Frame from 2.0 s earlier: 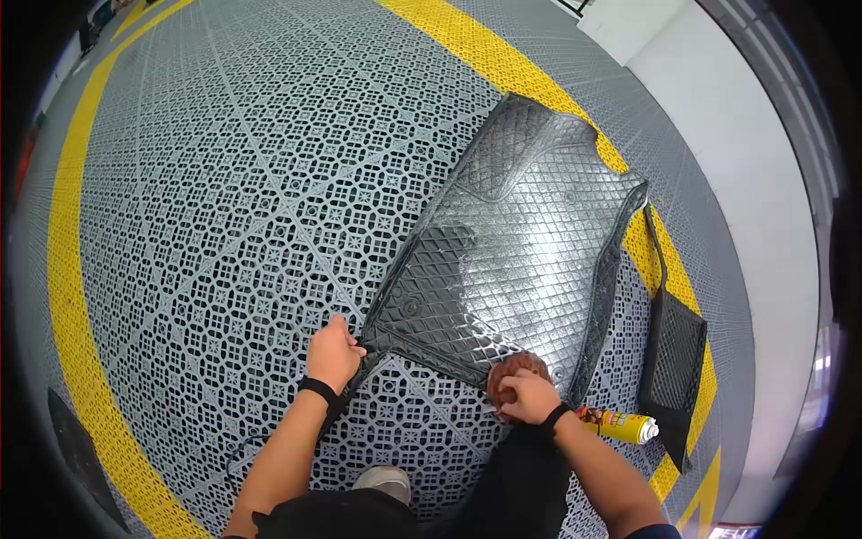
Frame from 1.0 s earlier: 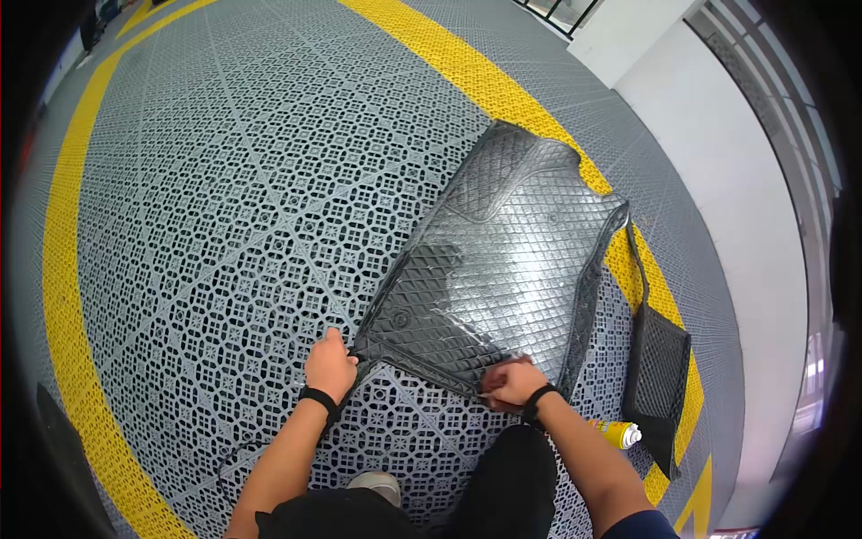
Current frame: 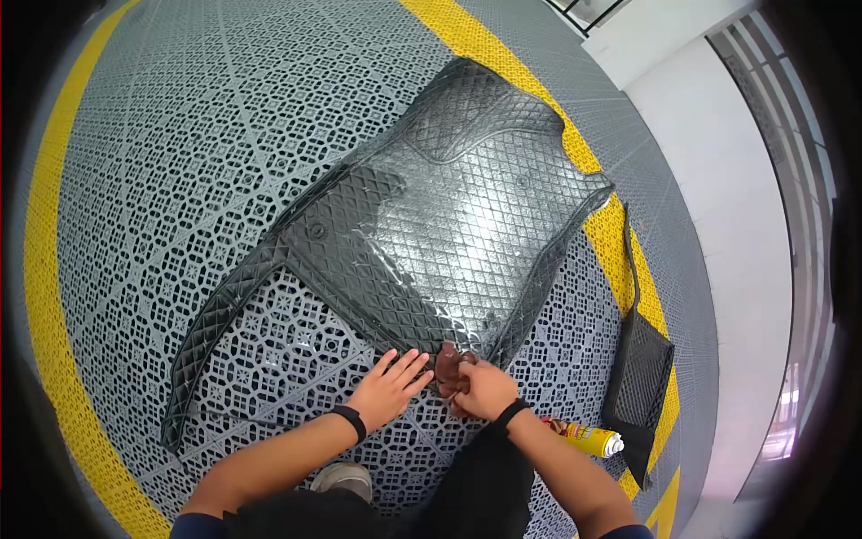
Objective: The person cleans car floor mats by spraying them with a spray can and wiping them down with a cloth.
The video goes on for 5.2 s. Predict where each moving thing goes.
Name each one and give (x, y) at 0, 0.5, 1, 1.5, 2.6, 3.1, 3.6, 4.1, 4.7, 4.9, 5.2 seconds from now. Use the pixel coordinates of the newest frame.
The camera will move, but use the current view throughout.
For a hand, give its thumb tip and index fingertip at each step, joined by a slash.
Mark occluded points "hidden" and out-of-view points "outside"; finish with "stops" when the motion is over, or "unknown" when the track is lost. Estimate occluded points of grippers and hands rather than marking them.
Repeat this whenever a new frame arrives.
brown cloth: (451, 373) (483, 337) (530, 312) (431, 387) (354, 367) (486, 323) (338, 326) (496, 318) (431, 288) (496, 307) (471, 333)
left hand: (405, 392)/(429, 370) (418, 402)/(433, 366) (417, 403)/(431, 365) (390, 393)/(394, 363) (350, 424)/(329, 372) (352, 423)/(331, 372) (350, 425)/(328, 371) (354, 424)/(334, 375) (344, 426)/(324, 380) (341, 409)/(330, 369) (359, 367)/(350, 307)
right hand: (457, 389)/(461, 374) (475, 360)/(488, 343) (542, 296)/(548, 290) (433, 393)/(428, 383) (376, 402)/(355, 371) (492, 350)/(499, 313) (361, 354)/(350, 317) (464, 326)/(478, 306) (434, 278)/(437, 266) (482, 327)/(498, 295) (487, 354)/(472, 317)

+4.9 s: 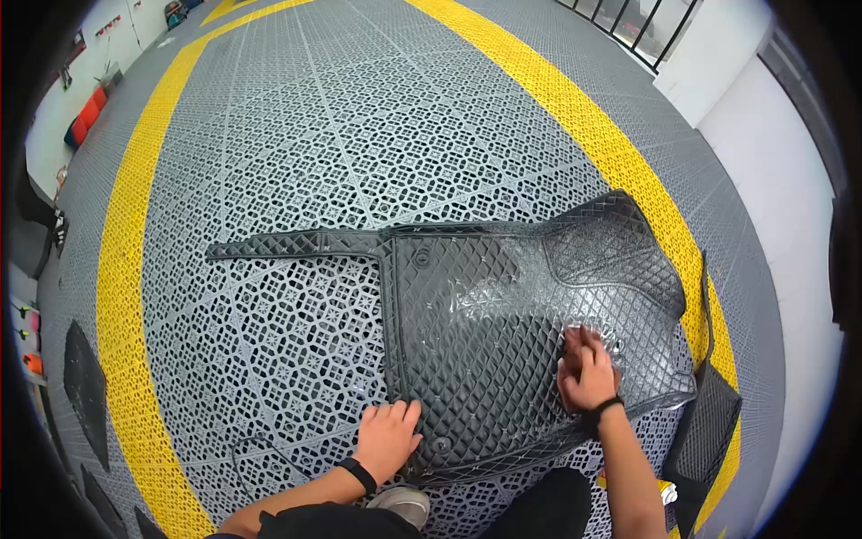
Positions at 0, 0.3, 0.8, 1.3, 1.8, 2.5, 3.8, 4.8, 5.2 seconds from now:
brown cloth: (576, 357) (550, 379) (456, 315) (530, 296) (602, 315) (537, 315) hidden (659, 403) (549, 392)
left hand: (418, 438)/(415, 401) (443, 402)/(443, 347) (444, 395)/(437, 352) (436, 396)/(437, 354) (426, 388)/(434, 354) (431, 381)/(430, 351) (434, 381)/(434, 348) stops
right hand: (561, 375)/(579, 345) (562, 401)/(553, 365) (467, 333)/(465, 306) (514, 307)/(531, 294) (618, 322)/(620, 313) (507, 310)/(520, 304) (452, 457)/(455, 444) (670, 395)/(674, 389) (551, 401)/(561, 381)

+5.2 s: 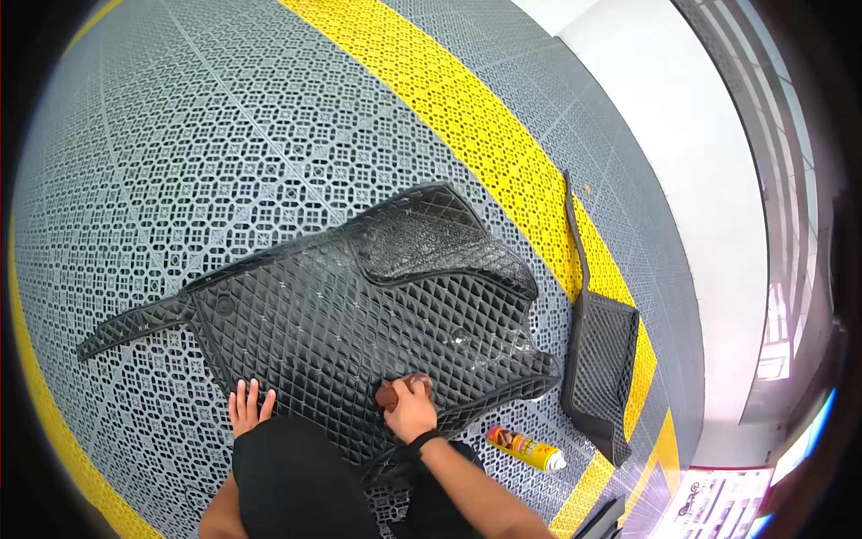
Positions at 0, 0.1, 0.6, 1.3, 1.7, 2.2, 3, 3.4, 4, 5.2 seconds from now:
brown cloth: (396, 391) (421, 378) (440, 385) (359, 437) (472, 330) (412, 384) (364, 351) (372, 231) (352, 242) (440, 260)
left hand: (280, 412)/(269, 385) (284, 415)/(270, 387) (283, 413)/(271, 386) (282, 411)/(271, 384) (285, 419)/(271, 388) (279, 405)/(271, 383) (270, 409)/(268, 388) (276, 413)/(267, 388) (274, 413)/(264, 389) (302, 314)/(292, 273)
right hand: (401, 398)/(405, 378) (427, 387)/(421, 371) (446, 386)/(446, 377) (360, 429)/(366, 406) (447, 344)/(467, 324) (433, 378)/(447, 366) (349, 372)/(363, 342) (354, 235)/(383, 234) (375, 248)/(378, 229) (418, 274)/(433, 258)

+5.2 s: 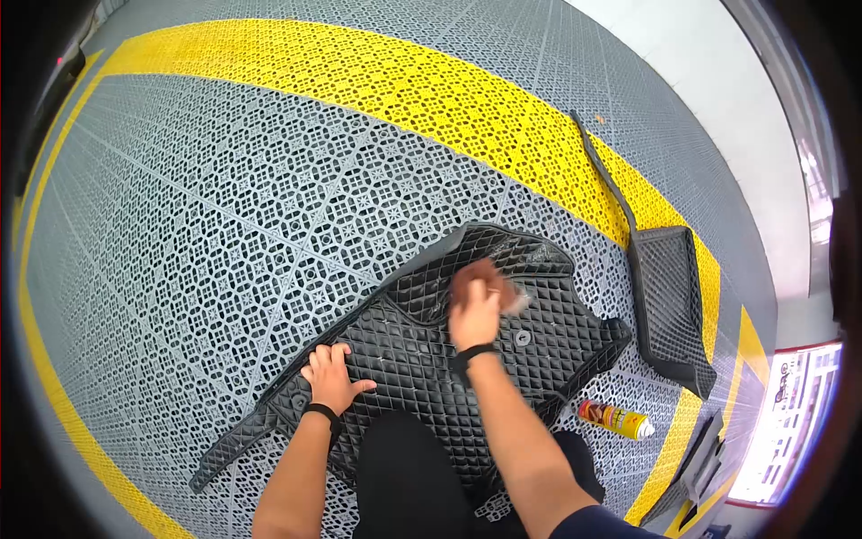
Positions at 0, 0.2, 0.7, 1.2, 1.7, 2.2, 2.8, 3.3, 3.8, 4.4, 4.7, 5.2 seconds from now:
brown cloth: (482, 282) (392, 345) (558, 240) (516, 291) (389, 368) (479, 363) outside (581, 523) outside outside hidden hidden
yellow spray can: (616, 419) (616, 419) (616, 419) (616, 419) (616, 419) (616, 419) (616, 419) (616, 419) (620, 421) (677, 477) hidden hidden
left hand: (372, 381)/(346, 349) (372, 382)/(346, 350) (374, 381)/(345, 349) (373, 381)/(345, 349) (369, 378)/(344, 347) (375, 380)/(347, 349) (378, 460)/(373, 437) outside/(586, 518) outside outside unknown
right hand: (465, 303)/(475, 282) (406, 360)/(408, 336) (552, 249)/(569, 244) (543, 282)/(548, 282) (397, 387)/(393, 375) (477, 376)/(483, 365) outside/(583, 528) (679, 505)/(701, 458) (624, 439)/(637, 394) (677, 488)/(689, 462) unknown

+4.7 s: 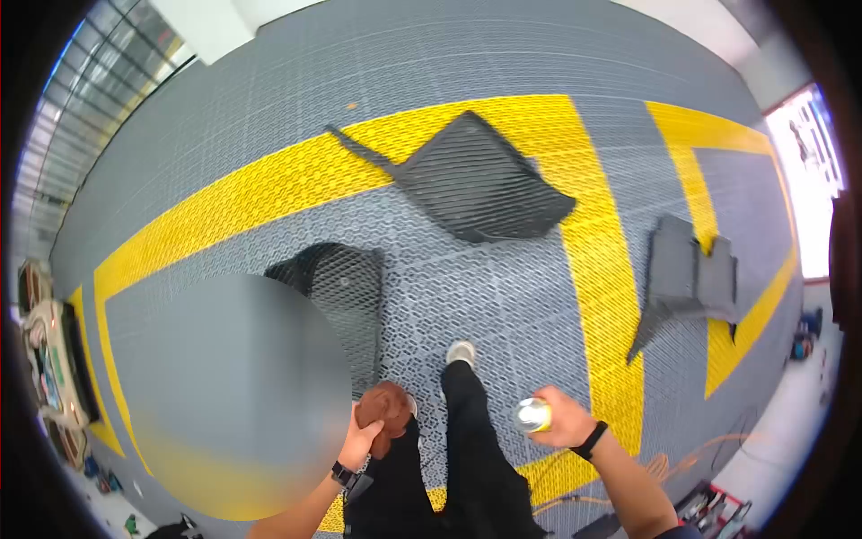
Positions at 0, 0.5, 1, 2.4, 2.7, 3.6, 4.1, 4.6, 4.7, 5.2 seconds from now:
brown cloth: (384, 411) outside (574, 489) (683, 293) (700, 284) (636, 237) (648, 297) (667, 258) (667, 259) (661, 261)
yellow spray can: (533, 415) outside outside (763, 355) (756, 327) (733, 302) (733, 306) (737, 299) (735, 286) (718, 270)
left hand: (381, 421)/(371, 399) outside/(501, 523) (566, 493)/(568, 477) (689, 302)/(675, 291) (707, 287)/(696, 280) (647, 260)/(632, 247) (652, 272)/(642, 267) (676, 269)/(667, 266) (676, 270)/(667, 268) (670, 273)/(662, 275)
right hand: (528, 430)/(535, 394) outside/(590, 523) outside/(697, 506) (777, 346)/(779, 351) (764, 316)/(770, 313) (739, 290)/(745, 294) (740, 293)/(745, 296) (741, 283)/(746, 282) (740, 276)/(744, 273) (723, 261)/(724, 255)

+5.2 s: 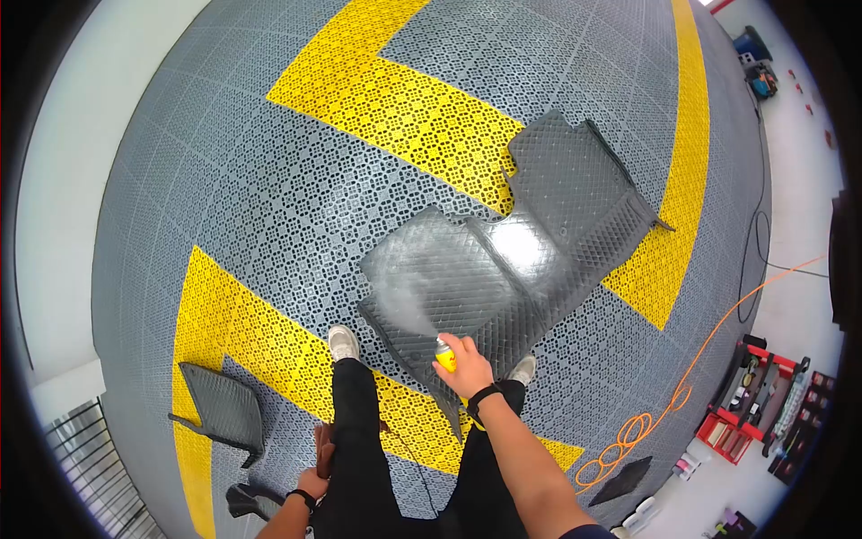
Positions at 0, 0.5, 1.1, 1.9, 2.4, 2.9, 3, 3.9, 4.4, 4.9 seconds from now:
brown cloth: (325, 447) (327, 449) (329, 442) (329, 438) (329, 438) (330, 438) (329, 438) (257, 370) (193, 373) (167, 396)
yellow spray can: (451, 364) (557, 386) (504, 400) (516, 394) (523, 388) (519, 399) (508, 411) (474, 456) (418, 486) (393, 509)
left hand: (330, 471)/(325, 475) (333, 469)/(327, 471) (333, 467)/(327, 464) (336, 463)/(328, 460) (335, 464)/(327, 462) (339, 464)/(328, 460) (338, 465)/(328, 461) (230, 386)/(232, 377) (167, 405)/(167, 395) (153, 406)/(152, 394)
right hand: (438, 361)/(444, 334) (546, 358)/(563, 335) (492, 399)/(504, 374) (500, 392)/(513, 370) (511, 387)/(527, 365) (507, 402)/(516, 376) (502, 409)/(511, 383) (465, 453)/(487, 437) (411, 480)/(435, 477) (386, 502)/(408, 504)

